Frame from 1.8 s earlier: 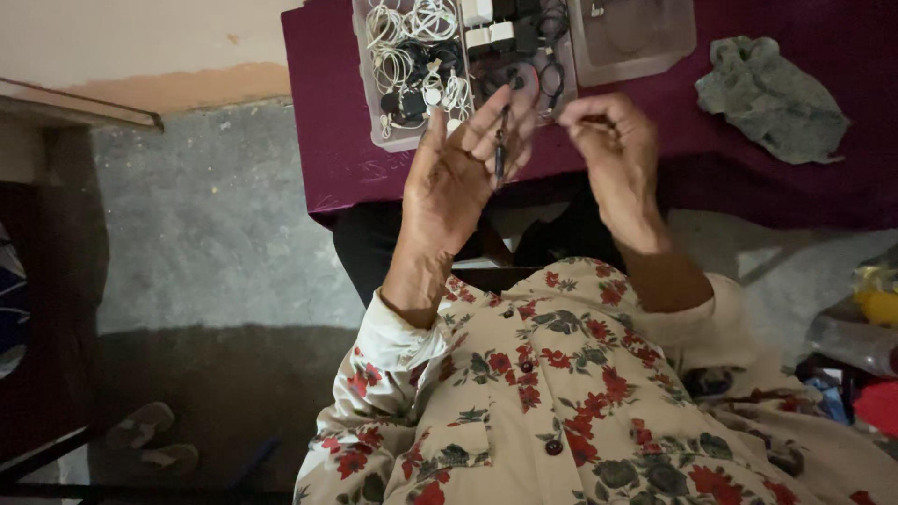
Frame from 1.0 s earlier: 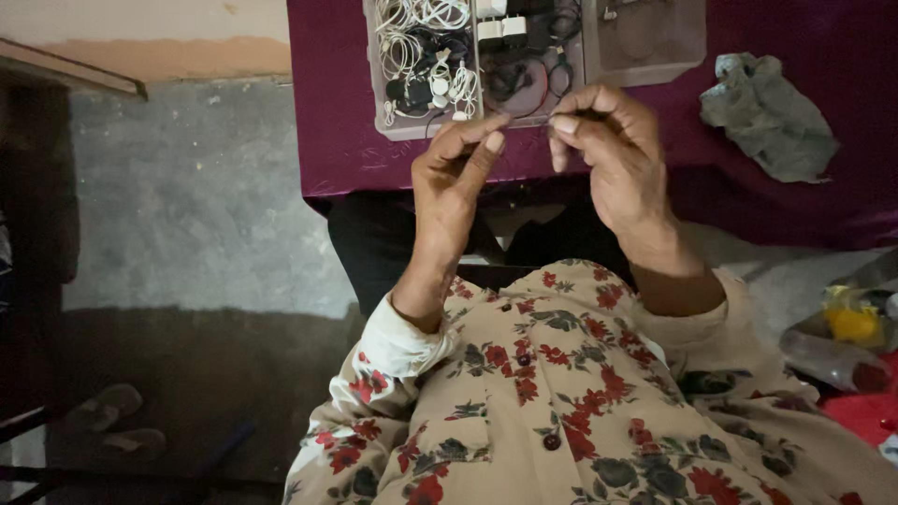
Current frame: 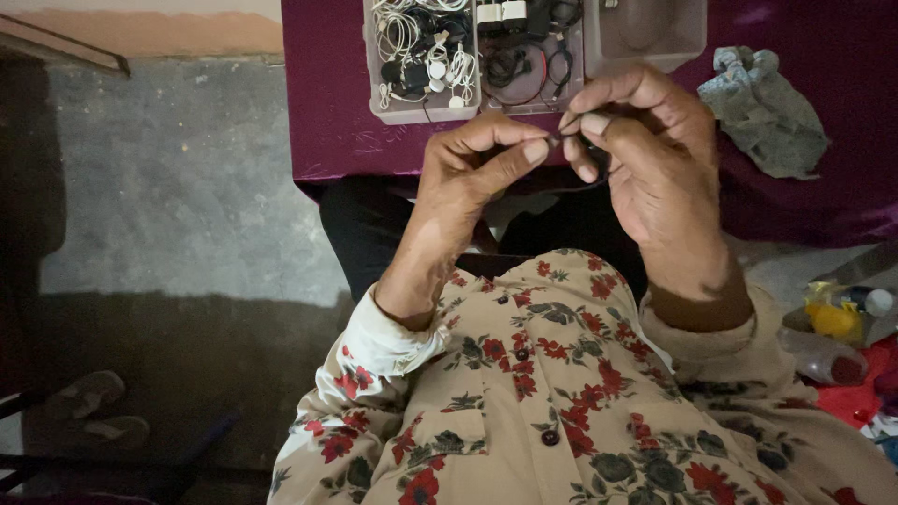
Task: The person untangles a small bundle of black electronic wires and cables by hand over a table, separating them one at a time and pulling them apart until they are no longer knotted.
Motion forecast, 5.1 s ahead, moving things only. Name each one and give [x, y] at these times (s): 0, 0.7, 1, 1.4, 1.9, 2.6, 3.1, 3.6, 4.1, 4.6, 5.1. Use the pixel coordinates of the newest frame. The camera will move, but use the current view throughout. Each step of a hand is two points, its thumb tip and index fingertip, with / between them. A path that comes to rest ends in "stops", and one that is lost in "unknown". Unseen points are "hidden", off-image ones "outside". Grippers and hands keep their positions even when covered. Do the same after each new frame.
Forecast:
black wired earphones: [572, 146] [558, 135] [564, 136] [566, 152] [580, 155] [581, 155] [559, 154] [565, 157] [564, 153] [556, 159] [564, 162]
left hand: [534, 150]/[542, 141] [515, 144]/[518, 127] [522, 149]/[527, 126] [547, 163]/[540, 104] [540, 160]/[543, 128] [548, 172]/[559, 139] [532, 152]/[547, 142] [543, 169]/[552, 155] [548, 167]/[542, 151] [550, 180]/[539, 182] [547, 176]/[549, 160]
right hand: [596, 115]/[586, 116] [585, 143]/[599, 94] [588, 133]/[631, 71] [593, 140]/[586, 135] [626, 112]/[615, 117] [620, 112]/[612, 117] [620, 129]/[633, 119] [582, 147]/[586, 143] [588, 145]/[585, 153] [567, 150]/[576, 146] [580, 152]/[584, 149]

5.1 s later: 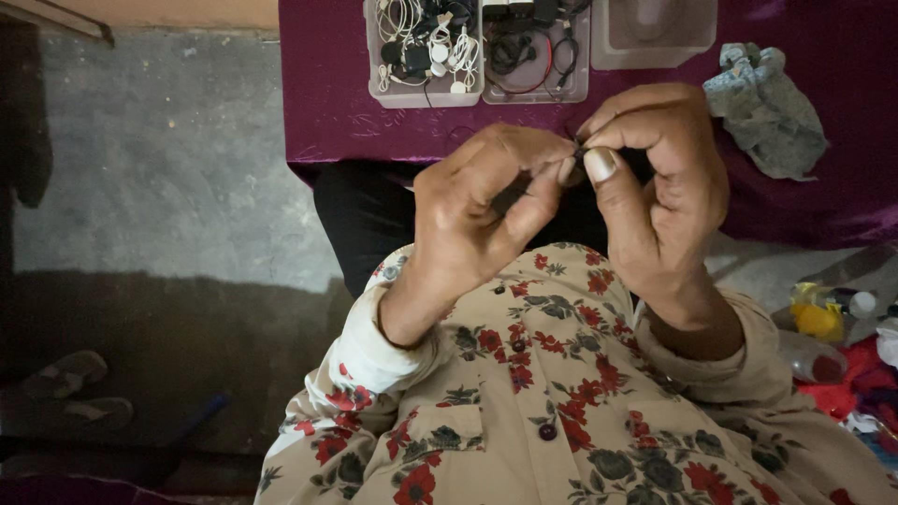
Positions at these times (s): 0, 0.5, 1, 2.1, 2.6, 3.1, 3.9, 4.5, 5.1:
black wired earphones: [579, 153] [575, 159] [563, 155] [570, 137] [554, 78] [549, 69] [536, 93] [532, 85] [541, 78]
left hand: [562, 167]/[565, 150] [569, 167]/[557, 157] [564, 175]/[554, 150] [561, 147]/[555, 126] [533, 71]/[532, 72] [540, 49]/[540, 47] [529, 70]/[543, 55] [521, 62]/[516, 60] [527, 58]/[525, 50]
right hand: [597, 144]/[601, 141] [586, 149]/[597, 144] [577, 154]/[591, 149] [588, 131]/[596, 139] [578, 65]/[571, 61] [572, 46]/[567, 44] [546, 67]/[555, 62] [549, 56]/[557, 55] [569, 46]/[584, 23]

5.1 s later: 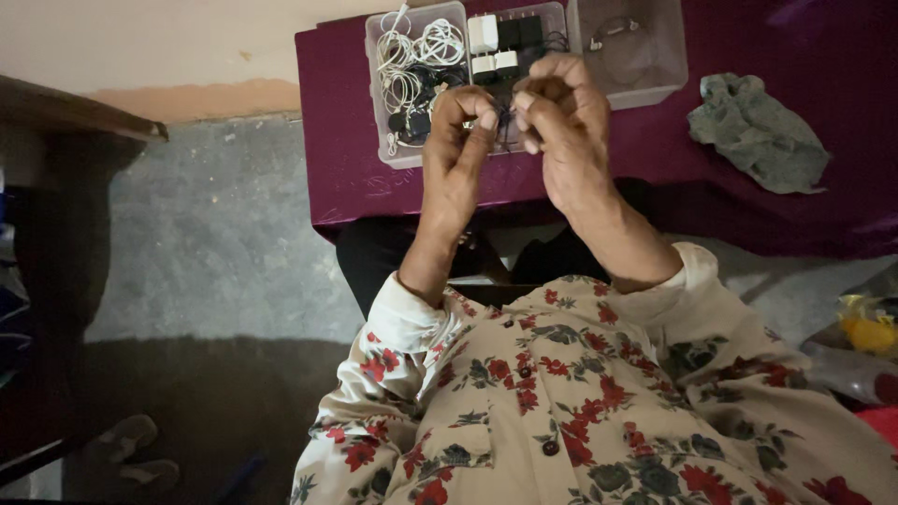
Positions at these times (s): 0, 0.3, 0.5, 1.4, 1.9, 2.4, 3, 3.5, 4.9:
black wired earphones: [507, 129] [510, 137] [512, 134] [501, 139] [501, 146] [509, 145] [517, 139] [516, 148] [491, 131]
left hand: [491, 115]/[490, 108] [493, 119]/[490, 113] [490, 128]/[489, 122] [489, 127]/[483, 130] [480, 125]/[480, 130] [479, 138]/[481, 124] [503, 146]/[498, 139] [476, 135]/[485, 136] [461, 121]/[470, 130]
right hand: [527, 100]/[535, 81] [531, 116]/[526, 103] [533, 124]/[528, 101] [506, 147]/[505, 134] [508, 141]/[510, 137] [588, 90]/[575, 72] [578, 80]/[581, 57] [541, 122]/[533, 108] [540, 214]/[528, 197]

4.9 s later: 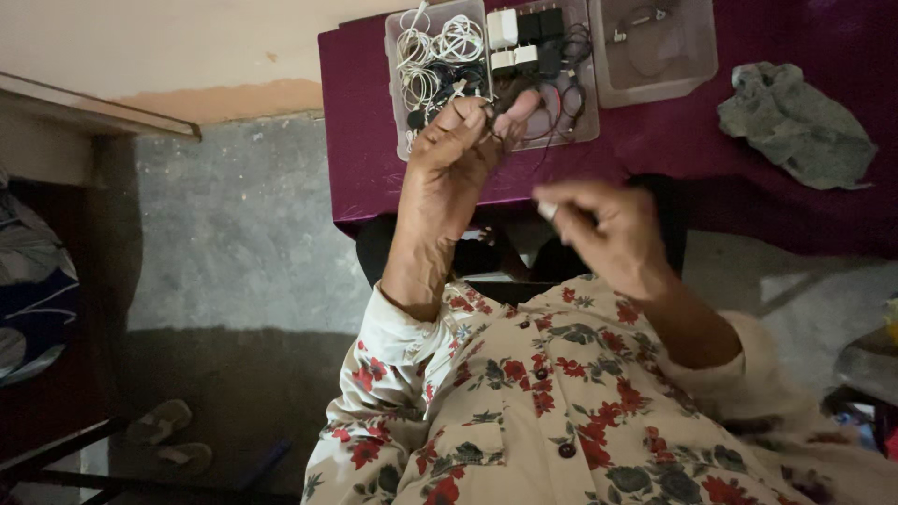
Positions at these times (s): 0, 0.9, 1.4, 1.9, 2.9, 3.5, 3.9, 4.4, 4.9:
black wired earphones: [505, 129] [540, 149] [539, 156] [535, 152] [532, 156] [456, 178] [467, 165] [513, 165] [512, 164]
left hand: [474, 120]/[483, 128] [498, 126]/[508, 116] [522, 151]/[524, 138] [507, 159]/[515, 148] [501, 136]/[506, 138] [419, 156]/[431, 153] [432, 145]/[437, 147] [478, 150]/[493, 158] [499, 168]/[505, 162]
right hand: [555, 212]/[543, 195] [552, 138]/[542, 129] [554, 138]/[545, 132] [550, 171]/[547, 155] [559, 155]/[559, 163] [608, 140]/[607, 130] [619, 122]/[610, 113] [579, 131]/[572, 97] [526, 159]/[523, 147]

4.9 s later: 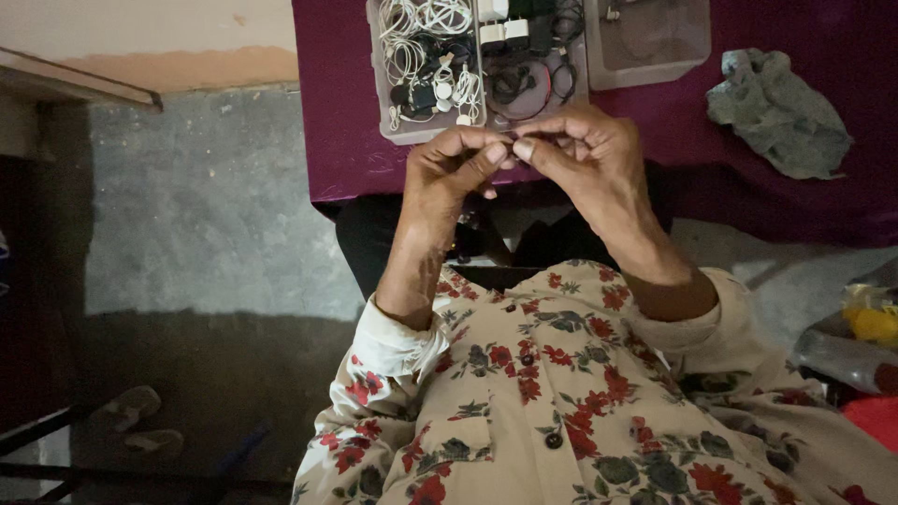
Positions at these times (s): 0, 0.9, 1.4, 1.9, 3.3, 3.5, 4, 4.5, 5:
black wired earphones: [511, 146] [517, 158] [519, 145] [532, 148] [509, 177] [520, 169] [526, 174] [521, 162] [519, 163]
left hand: [497, 150]/[504, 144] [481, 140]/[500, 134] [504, 148]/[504, 149] [496, 154]/[500, 159] [415, 109]/[436, 139] [461, 123]/[468, 128] [514, 185]/[531, 130] [508, 159]/[504, 155] [516, 165]/[516, 149]
right hand: [525, 141]/[523, 129] [543, 146]/[536, 141] [539, 147]/[549, 149] [551, 140]/[555, 134] [515, 189]/[510, 180] [530, 174]/[528, 172] [532, 177]/[538, 167] [554, 152]/[554, 144] [526, 158]/[534, 149]

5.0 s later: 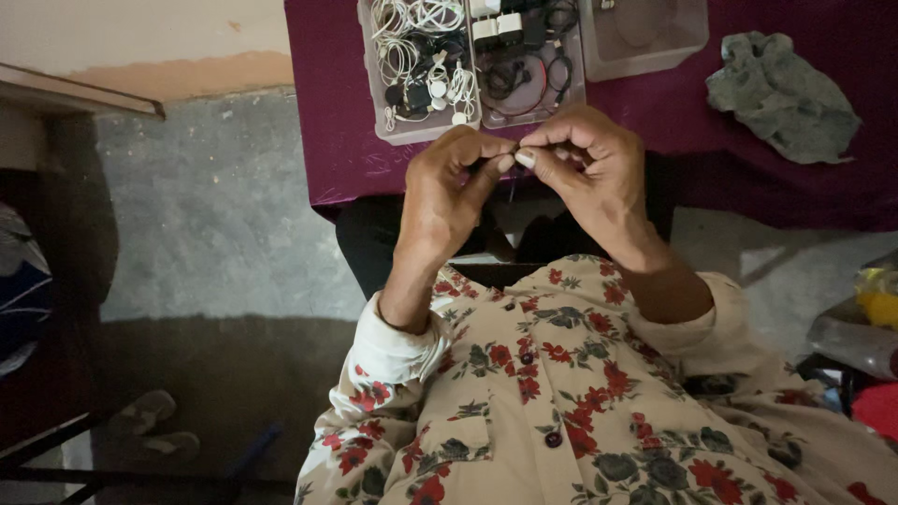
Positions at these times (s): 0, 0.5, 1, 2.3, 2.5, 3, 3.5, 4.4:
black wired earphones: [514, 160] [520, 160] [498, 149] [473, 136] [462, 130] [474, 133] [499, 122] [510, 102]
left hand: [509, 162]/[508, 146] [498, 151]/[492, 146] [404, 134]/[421, 137] [354, 112]/[357, 57] [339, 123]/[337, 77] [361, 120]/[364, 77] [399, 115]/[436, 34] [443, 126]/[504, 38]
right hand: [520, 154]/[528, 145] [539, 133]/[540, 133] [576, 106]/[576, 106] [561, 142]/[569, 134] [570, 144]/[582, 147] [661, 91]/[650, 107] [559, 136]/[565, 133] [508, 145]/[533, 105]

